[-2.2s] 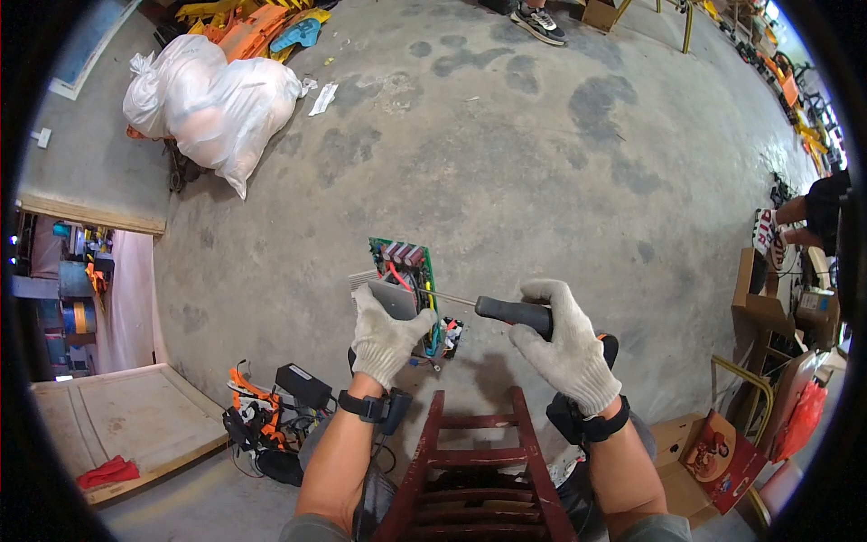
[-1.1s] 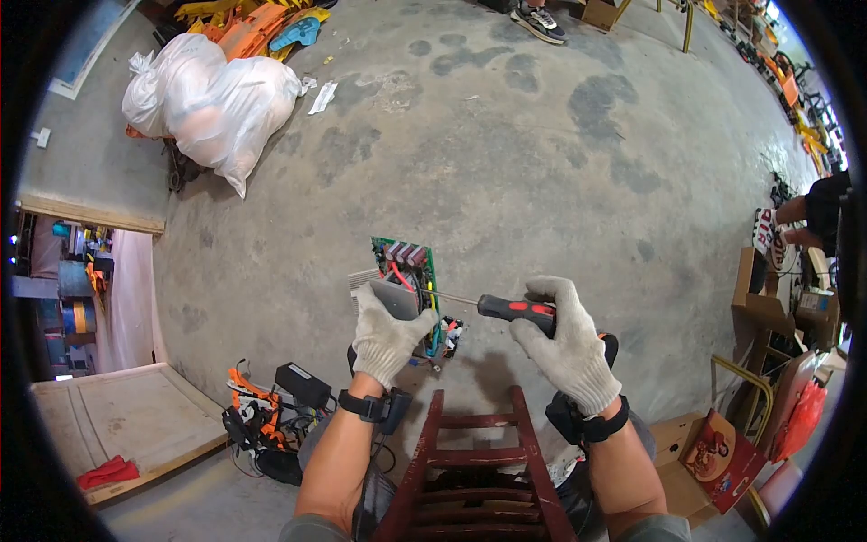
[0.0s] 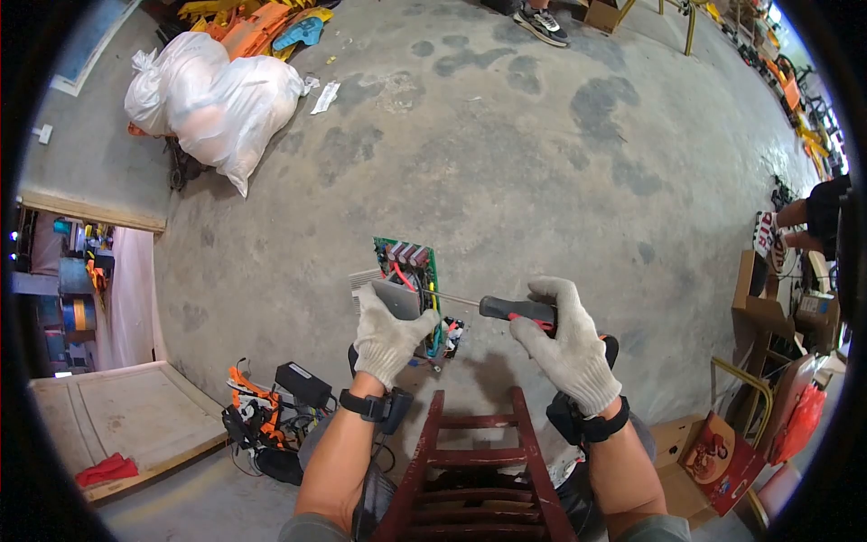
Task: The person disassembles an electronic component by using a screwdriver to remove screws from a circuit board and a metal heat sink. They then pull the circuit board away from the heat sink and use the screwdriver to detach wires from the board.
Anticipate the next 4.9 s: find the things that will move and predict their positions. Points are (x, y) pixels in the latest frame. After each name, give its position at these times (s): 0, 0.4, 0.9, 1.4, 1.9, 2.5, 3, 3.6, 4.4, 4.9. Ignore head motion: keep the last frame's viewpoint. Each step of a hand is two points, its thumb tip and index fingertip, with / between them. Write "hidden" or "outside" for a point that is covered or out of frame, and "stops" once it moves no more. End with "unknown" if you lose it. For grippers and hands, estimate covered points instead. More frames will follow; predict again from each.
green circuit board with heat sink and wires: (412, 291) (411, 292) (412, 292) (412, 292) (413, 292) (428, 301) (430, 304) (436, 311) (373, 283) (380, 302)
screwdriver with black and red handle: (497, 308) (496, 307) (495, 308) (496, 309) (495, 313) (520, 305) (492, 317) (468, 334) (513, 325) (482, 325)
left hand: (434, 312)/(382, 288) (436, 312)/(384, 290) (435, 312)/(380, 288) (433, 312)/(381, 289) (433, 312)/(384, 290) (435, 311)/(413, 282) (427, 309)/(436, 293) (444, 322)/(456, 317) (380, 290)/(381, 289) (388, 315)/(385, 308)
right hand: (519, 323)/(537, 290) (521, 322)/(538, 287) (520, 323)/(538, 287) (518, 324)/(535, 291) (521, 322)/(532, 300) (501, 342)/(509, 323) (476, 354)/(468, 322) (464, 367)/(463, 327) (511, 327)/(511, 337) (479, 332)/(483, 329)

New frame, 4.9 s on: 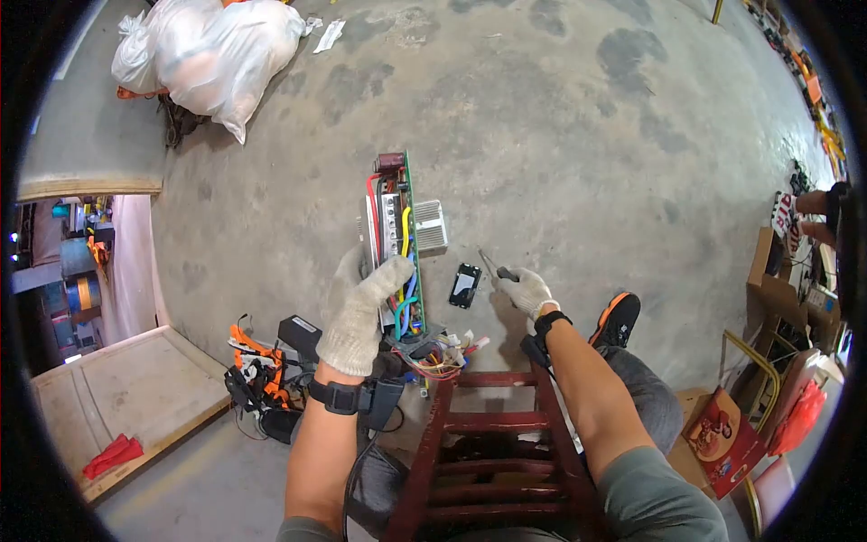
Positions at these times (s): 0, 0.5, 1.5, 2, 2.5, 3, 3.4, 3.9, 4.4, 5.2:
green circuit board with heat sink and wires: (394, 244) (393, 247) (406, 244) (407, 234) (410, 233) (414, 228) stops
screwdriver with black and red handle: (503, 274) (498, 274) (524, 244) (548, 251) (520, 253) stops
left hand: (405, 260)/(399, 252) (406, 267)/(403, 250) (416, 265)/(399, 245) (416, 256)/(384, 235) (423, 258)/(400, 235) (431, 255)/(406, 233) (435, 254)/(405, 230) (434, 257)/(404, 231) (433, 258)/(404, 232) (432, 256)/(391, 233)
right hand: (499, 281)/(502, 278) (498, 280)/(501, 278) (532, 261)/(534, 252) (577, 268)/(570, 248) (552, 282)/(548, 247) (548, 280)/(550, 245) stops

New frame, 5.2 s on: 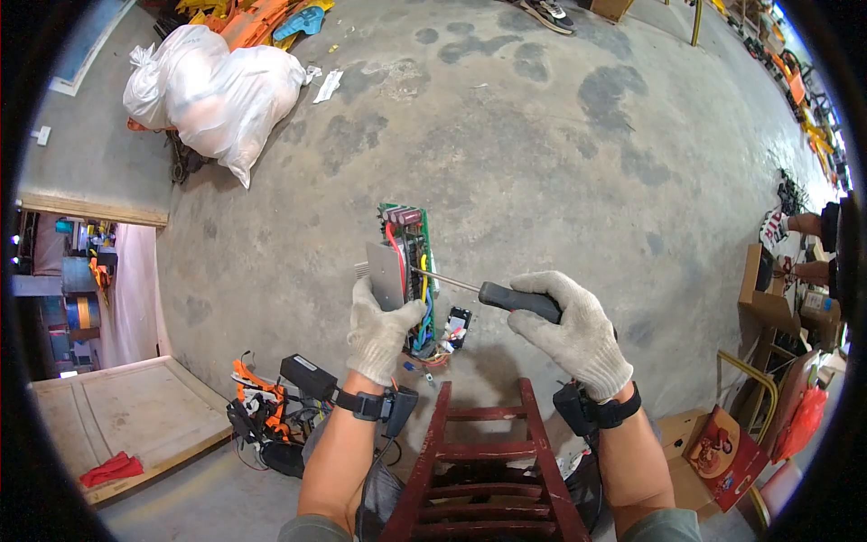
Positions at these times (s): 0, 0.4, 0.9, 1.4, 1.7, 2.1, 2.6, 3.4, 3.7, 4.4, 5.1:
green circuit board with heat sink and wires: (406, 276) (410, 279) (416, 287) (411, 285) (410, 282) (413, 277) (399, 287) (392, 274) (394, 272) (341, 223) (334, 298)
screwdriver with black and red handle: (494, 294) (498, 291) (500, 289) (495, 289) (497, 286) (502, 283) (502, 293) (494, 290) (498, 285) (636, 296) (525, 333)
left hand: (421, 302)/(386, 281) (422, 303)/(384, 281) (430, 308)/(390, 286) (429, 307)/(387, 287) (429, 304)/(388, 287) (432, 302)/(391, 283) (421, 311)/(383, 292) (414, 300)/(377, 281) (414, 299)/(372, 275) (408, 295)/(324, 253) (382, 339)/(332, 309)
right hand: (515, 318)/(519, 288) (524, 302)/(531, 276) (527, 292)/(542, 271) (525, 291)/(538, 275) (526, 291)/(541, 272) (533, 289)/(549, 267) (540, 291)/(555, 269) (529, 300)/(544, 270) (540, 303)/(558, 258) (728, 347)/(705, 255) (608, 348)/(610, 284)

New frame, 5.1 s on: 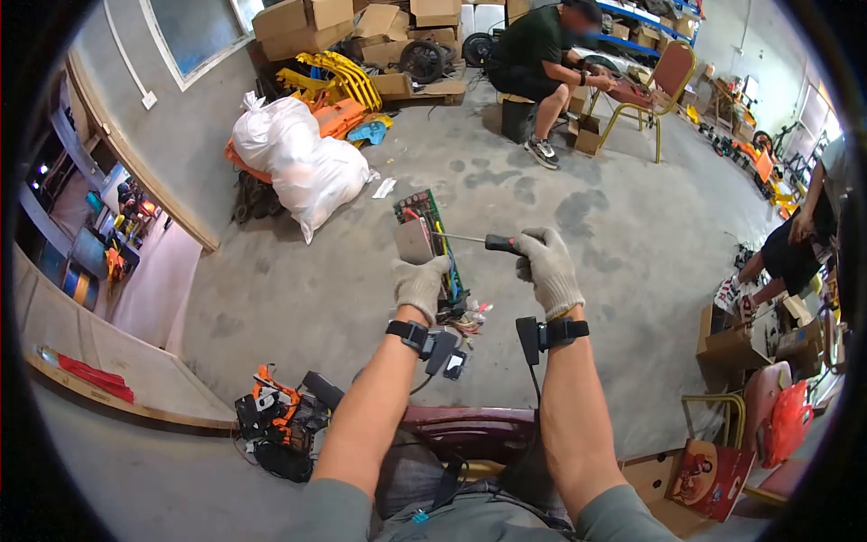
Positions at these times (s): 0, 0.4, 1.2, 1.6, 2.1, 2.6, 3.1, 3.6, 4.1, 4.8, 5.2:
green circuit board with heat sink and wires: (428, 245) (389, 269) (387, 326) (383, 321) (390, 320) (392, 321) stops
screwdriver with black and red handle: (494, 243) (446, 260) (414, 303) (415, 299) (413, 300) (414, 301) (413, 302) (411, 304) (403, 304) stops
left hand: (446, 257)/(419, 259) (403, 281)/(384, 274) (395, 333)/(392, 327) (390, 330)/(388, 324) (396, 330)/(394, 322) (398, 331)/(394, 323) (400, 332)/(395, 323) (400, 333)/(393, 326) (398, 335)/(395, 327) stops
right hand: (516, 236)/(521, 234) (467, 251)/(473, 251) (424, 297)/(435, 289) (424, 297)/(434, 284) (425, 301)/(431, 284) (425, 303)/(431, 286) (426, 305)/(427, 288) (419, 304)/(423, 287) (409, 307)/(411, 288) (411, 312)/(413, 290) (407, 316)/(414, 294)

